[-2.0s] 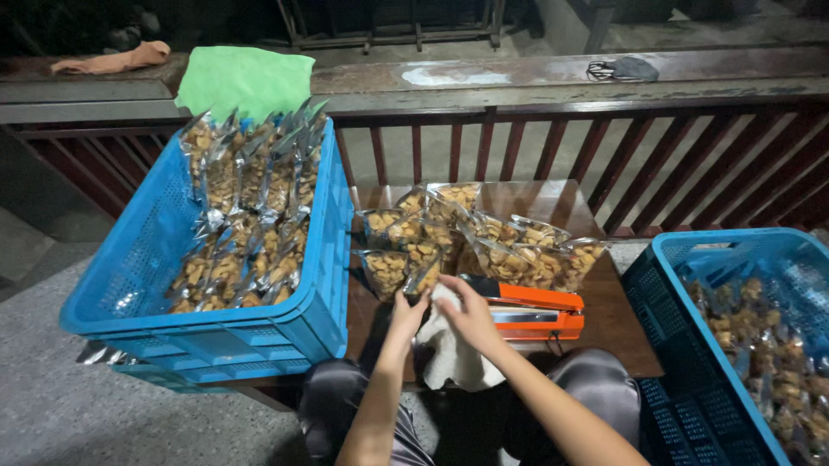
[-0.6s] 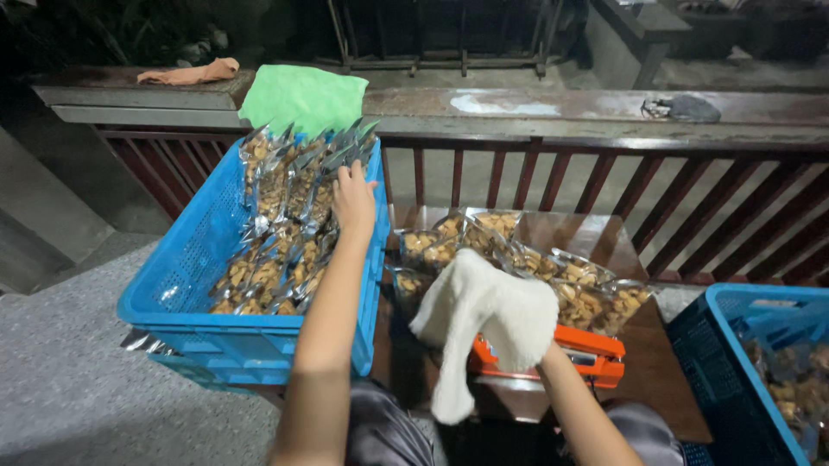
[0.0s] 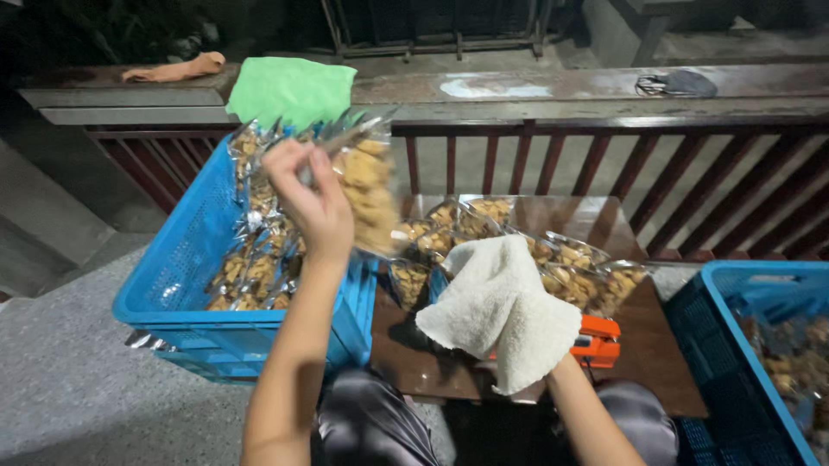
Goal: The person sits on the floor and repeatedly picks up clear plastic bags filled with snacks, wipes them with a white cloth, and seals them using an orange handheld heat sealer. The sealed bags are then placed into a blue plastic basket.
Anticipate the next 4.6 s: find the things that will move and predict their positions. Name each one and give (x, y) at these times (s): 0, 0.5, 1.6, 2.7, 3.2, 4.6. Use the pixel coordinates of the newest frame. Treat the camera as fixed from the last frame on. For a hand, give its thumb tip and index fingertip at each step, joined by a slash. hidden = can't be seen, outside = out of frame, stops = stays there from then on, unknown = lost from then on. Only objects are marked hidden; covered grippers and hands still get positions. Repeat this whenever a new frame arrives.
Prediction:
white cloth: (503, 308) (570, 400) (551, 418) (578, 419) (568, 401) (585, 379)
clear snack bag with foil back: (365, 192) (498, 440) outside outside outside (546, 372)
left hand: (321, 153)/(310, 144) (489, 352)/(491, 351) (518, 390)/(526, 377) (519, 381)/(522, 376) (538, 374)/(538, 357) (549, 381)/(550, 339)
right hand: (479, 292)/(478, 282) (548, 389)/(545, 364) (543, 417)/(525, 379) (570, 417)/(562, 390) (549, 389)/(544, 344) (547, 369)/(550, 346)

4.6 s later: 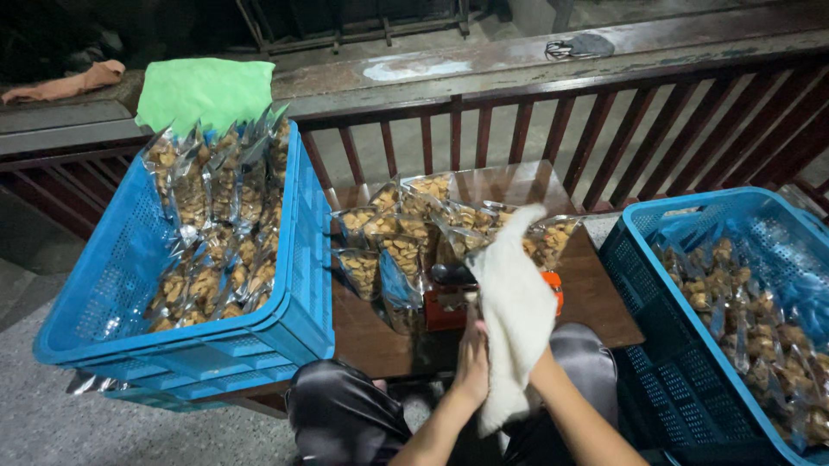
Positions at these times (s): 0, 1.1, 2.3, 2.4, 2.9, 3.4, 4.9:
white cloth: (514, 317) (519, 375) (482, 381) (474, 376) (495, 326) (486, 331) (494, 327)
clear snack bag with foil back: (477, 317) (461, 295) (426, 273) (446, 275) (443, 274) (438, 280) (397, 285)
left hand: (478, 323)/(478, 288) (427, 300)/(426, 273) (403, 290)/(433, 275) (415, 296)/(455, 283) (435, 319)/(472, 292) (453, 318)/(437, 284) (305, 224)/(294, 215)
right hand: (480, 316)/(481, 294) (496, 361)/(509, 325) (486, 380)/(479, 354) (477, 383)/(469, 351) (453, 305)/(466, 258) (435, 325)/(445, 291) (471, 327)/(477, 304)

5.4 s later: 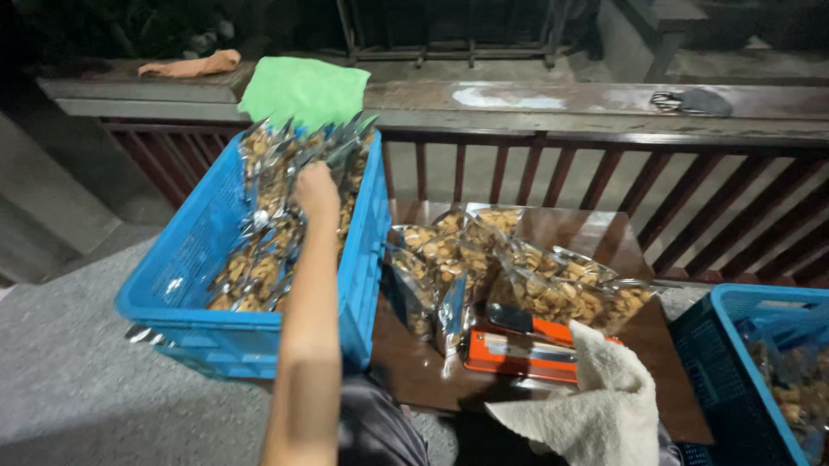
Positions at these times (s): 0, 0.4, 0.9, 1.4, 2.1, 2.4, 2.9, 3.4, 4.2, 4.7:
white cloth: (596, 408) (584, 406) outside outside outside outside outside (609, 432) (600, 391) (610, 388)
clear snack bag with foil back: (321, 175) (347, 177) outside outside outside outside outside (584, 443) (569, 442) (564, 424)
left hand: (321, 168)/(322, 172) (316, 147)/(311, 132) (525, 381)/(538, 369) (582, 427)/(575, 427) (580, 434)/(575, 426) (584, 429)/(593, 423) (586, 406)/(601, 404) (572, 358)/(588, 372) (585, 359)/(591, 355) (575, 342)/(570, 340)
right hand: (559, 380)/(566, 358) (556, 394)/(561, 372) (604, 445)/(605, 418) outside/(642, 452) outside/(611, 439) outside/(602, 434) (611, 453)/(611, 415) (640, 420)/(636, 387) (596, 394)/(596, 365) (613, 393)/(605, 363)

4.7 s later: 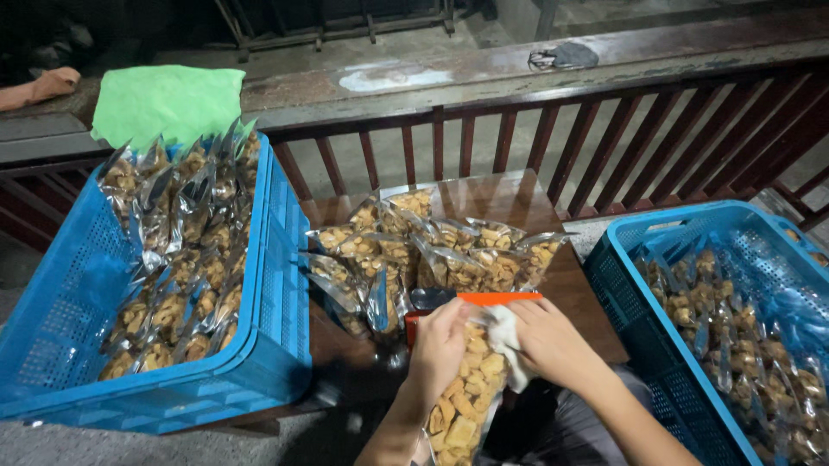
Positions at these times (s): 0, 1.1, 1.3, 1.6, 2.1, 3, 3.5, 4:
white cloth: (506, 343) (490, 380) (463, 373) (468, 297) (404, 386) (460, 360) (395, 329) (488, 307)
clear snack bag with foil back: (466, 388) (446, 307) (452, 297) (465, 362) (369, 331) (350, 331) stops
clear snack bag with foil back: hidden hidden hidden hidden hidden (126, 220) (126, 220) (155, 205)
left hand: (468, 309)/(465, 308) (394, 284)/(445, 272) (410, 300)/(443, 269) (433, 339)/(448, 304) (348, 341)/(346, 305) (348, 345)/(309, 322) (365, 297)/(361, 288) (187, 194)/(185, 192)
right hand: (510, 346)/(499, 321) (504, 356)/(500, 328) (459, 411)/(442, 369) (454, 316)/(461, 258) (383, 395)/(388, 332) (469, 337)/(465, 321) (414, 338)/(412, 299) (500, 293)/(490, 278)

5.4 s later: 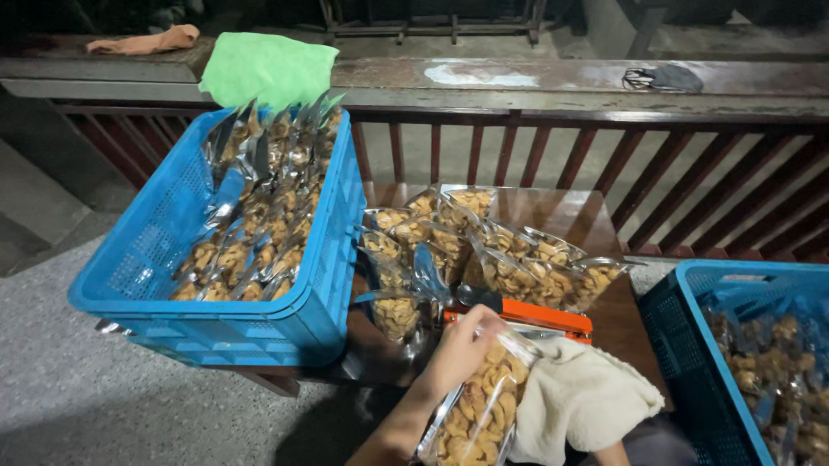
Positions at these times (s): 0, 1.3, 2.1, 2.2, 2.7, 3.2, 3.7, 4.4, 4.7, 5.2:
white cloth: (580, 399) (547, 393) (534, 374) (530, 373) (529, 366) (565, 385) (544, 340) (551, 378) (573, 387) (571, 338)
clear snack bag with foil back: (479, 401) (477, 423) (476, 427) (475, 423) (480, 418) (517, 345) (516, 301) (501, 291) (518, 310) (531, 357)
left hand: (497, 327)/(497, 322) (502, 335)/(503, 336) (509, 325)/(510, 324) (504, 325)/(504, 324) (501, 323)/(496, 328) (495, 250)/(507, 257) (515, 308)/(519, 275) (478, 287)/(495, 278) (490, 273)/(485, 259) (558, 376)/(531, 306)
right hand: (563, 369)/(560, 347) (544, 356)/(559, 323) (521, 366)/(516, 337) (509, 359)/(504, 325) (518, 366)/(517, 325) (534, 335)/(533, 311) (516, 346)/(530, 315) (539, 334)/(538, 337) (552, 343)/(561, 336) (531, 320)/(549, 292)

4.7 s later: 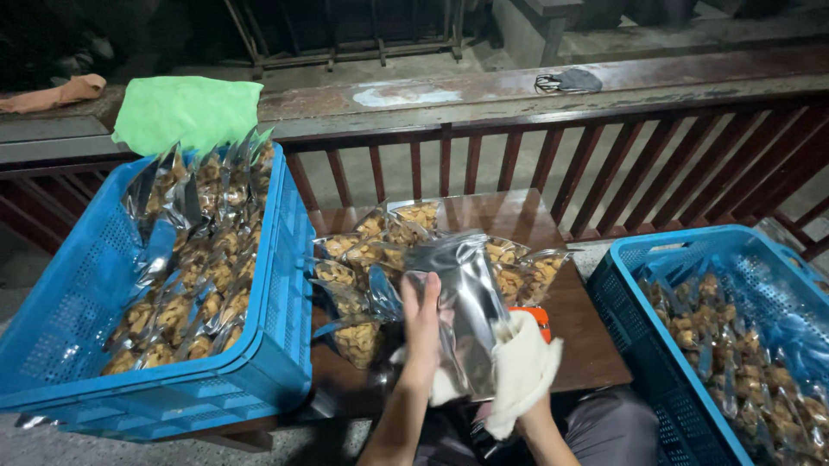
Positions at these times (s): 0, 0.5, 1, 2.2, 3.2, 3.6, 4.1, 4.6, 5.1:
white cloth: (521, 373) (510, 327) (437, 400) (392, 370) (508, 384) (504, 385) (578, 397) (596, 373) (521, 385)
clear snack bag with foil back: (464, 311) (481, 354) (412, 357) (392, 310) (386, 313) stops
clear snack bag with foil back: (157, 188) (157, 188) (157, 188) (157, 188) (141, 199) (269, 232) (496, 408) (512, 411) (501, 432)
left hand: (428, 281)/(424, 268) (499, 364)/(469, 304) (409, 339)/(411, 322) (365, 308)/(367, 282) (129, 198)/(122, 199) (219, 215)/(210, 214) (477, 322)/(490, 331) (511, 341)/(510, 342) (513, 363)/(512, 336)
right hand: (495, 335)/(502, 327) (472, 318)/(485, 288) (421, 390)/(417, 365) (384, 344)/(388, 324) (503, 356)/(505, 349) (529, 351)/(504, 358) (583, 378)/(569, 359) (592, 336)/(585, 323) (531, 377)/(538, 346)

